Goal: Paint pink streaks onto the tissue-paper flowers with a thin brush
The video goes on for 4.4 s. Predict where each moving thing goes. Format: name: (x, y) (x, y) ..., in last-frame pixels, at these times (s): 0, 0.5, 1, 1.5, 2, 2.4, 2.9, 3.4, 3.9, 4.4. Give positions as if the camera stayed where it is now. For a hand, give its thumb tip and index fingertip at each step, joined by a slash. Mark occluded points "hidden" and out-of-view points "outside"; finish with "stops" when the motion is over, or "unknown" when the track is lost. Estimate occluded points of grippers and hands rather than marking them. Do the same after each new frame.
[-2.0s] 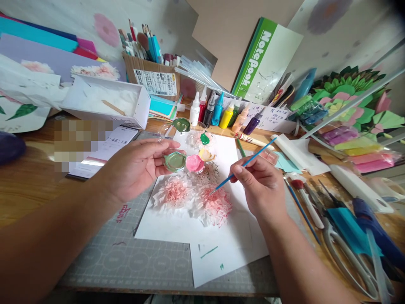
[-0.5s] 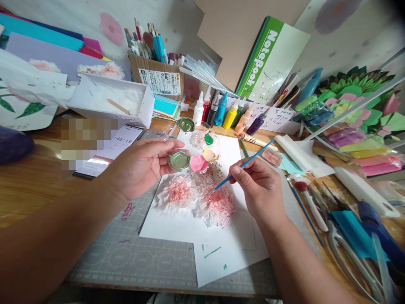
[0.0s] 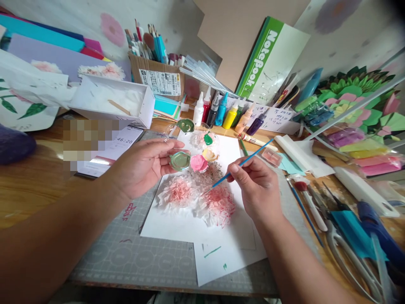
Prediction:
cluster of small paint pots: (198, 159) (199, 158) (198, 157) (197, 158) (196, 157) (196, 158) (197, 159) (200, 157) (196, 151) (197, 153)
thin blue paintbrush: (240, 165) (240, 166) (249, 162) (257, 161) (262, 158) (264, 156) (265, 159) (261, 162) (262, 157) (261, 157)
right hand: (229, 166)/(235, 174) (226, 170)/(232, 177) (235, 164)/(239, 171) (256, 154)/(257, 163) (261, 151)/(263, 161) (266, 147)/(265, 156) (268, 149)/(267, 158) (264, 150)/(261, 160) (264, 150)/(262, 159) (257, 154)/(257, 159)

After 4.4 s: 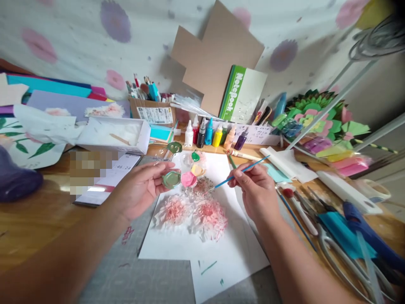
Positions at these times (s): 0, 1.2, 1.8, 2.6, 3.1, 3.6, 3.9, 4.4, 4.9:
thin blue paintbrush: (239, 173) (232, 180) (229, 179) (229, 180) (229, 180) (227, 181) (227, 180) (229, 178) (226, 181)
right hand: (235, 171)/(237, 175) (226, 179)/(231, 180) (224, 176)/(229, 179) (227, 171)/(232, 177) (226, 172)/(230, 178) (223, 173)/(228, 178) (223, 174)/(228, 179) (225, 172)/(229, 178) (218, 180)/(225, 183)

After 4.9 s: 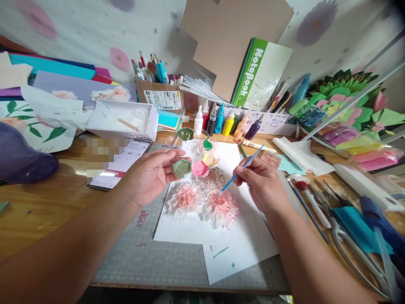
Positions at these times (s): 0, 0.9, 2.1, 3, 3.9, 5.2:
right hand: (233, 168)/(239, 172) (234, 168)/(239, 172) (230, 169)/(237, 173) (235, 167)/(242, 170) (239, 165)/(244, 168) (243, 161)/(247, 166)

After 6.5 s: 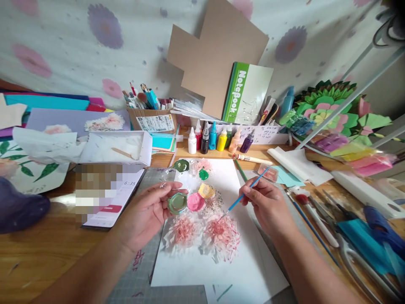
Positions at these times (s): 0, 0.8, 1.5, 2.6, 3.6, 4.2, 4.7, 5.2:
right hand: (242, 186)/(245, 191) (243, 186)/(247, 191) (244, 184)/(247, 188) (244, 187)/(247, 190) (238, 192)/(244, 195) (234, 196)/(240, 199) (231, 200)/(238, 203) (231, 199)/(237, 201)

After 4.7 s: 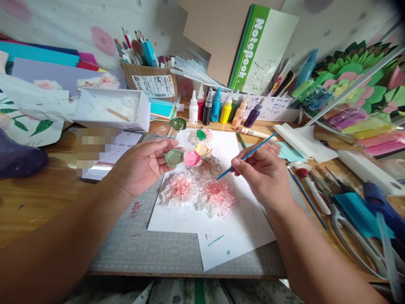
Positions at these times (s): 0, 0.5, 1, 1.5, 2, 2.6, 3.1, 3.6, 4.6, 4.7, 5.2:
thin blue paintbrush: (244, 158) (242, 158) (241, 159) (240, 158) (241, 159) (242, 159) (241, 160) (242, 159) (241, 161) (239, 161) (234, 165)
right hand: (229, 161)/(236, 164) (229, 159)/(235, 163) (225, 161)/(234, 165) (225, 160)/(234, 163) (228, 160)/(234, 165) (232, 159)/(237, 163) (230, 160)/(236, 164) (231, 160)/(237, 163) (229, 162)/(236, 165) (227, 164)/(236, 166) (222, 168)/(232, 168)

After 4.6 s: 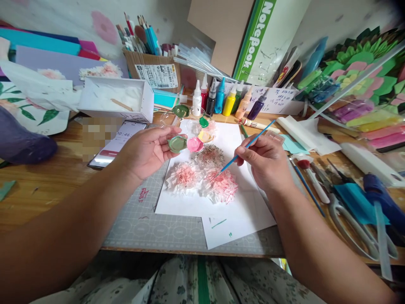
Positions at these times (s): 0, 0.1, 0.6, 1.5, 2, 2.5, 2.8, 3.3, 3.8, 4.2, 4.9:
thin blue paintbrush: (244, 149) (243, 148) (237, 152) (237, 152) (243, 149) (244, 148) (238, 151) (236, 154) (238, 155) (240, 157) (241, 159)
right hand: (233, 150)/(240, 153) (231, 151)/(239, 153) (227, 153)/(236, 156) (227, 153)/(235, 156) (231, 151)/(238, 155) (233, 150)/(241, 153) (228, 153)/(236, 156) (224, 158)/(232, 159) (223, 160)/(231, 161) (225, 165)/(228, 167) (226, 166)/(228, 168)

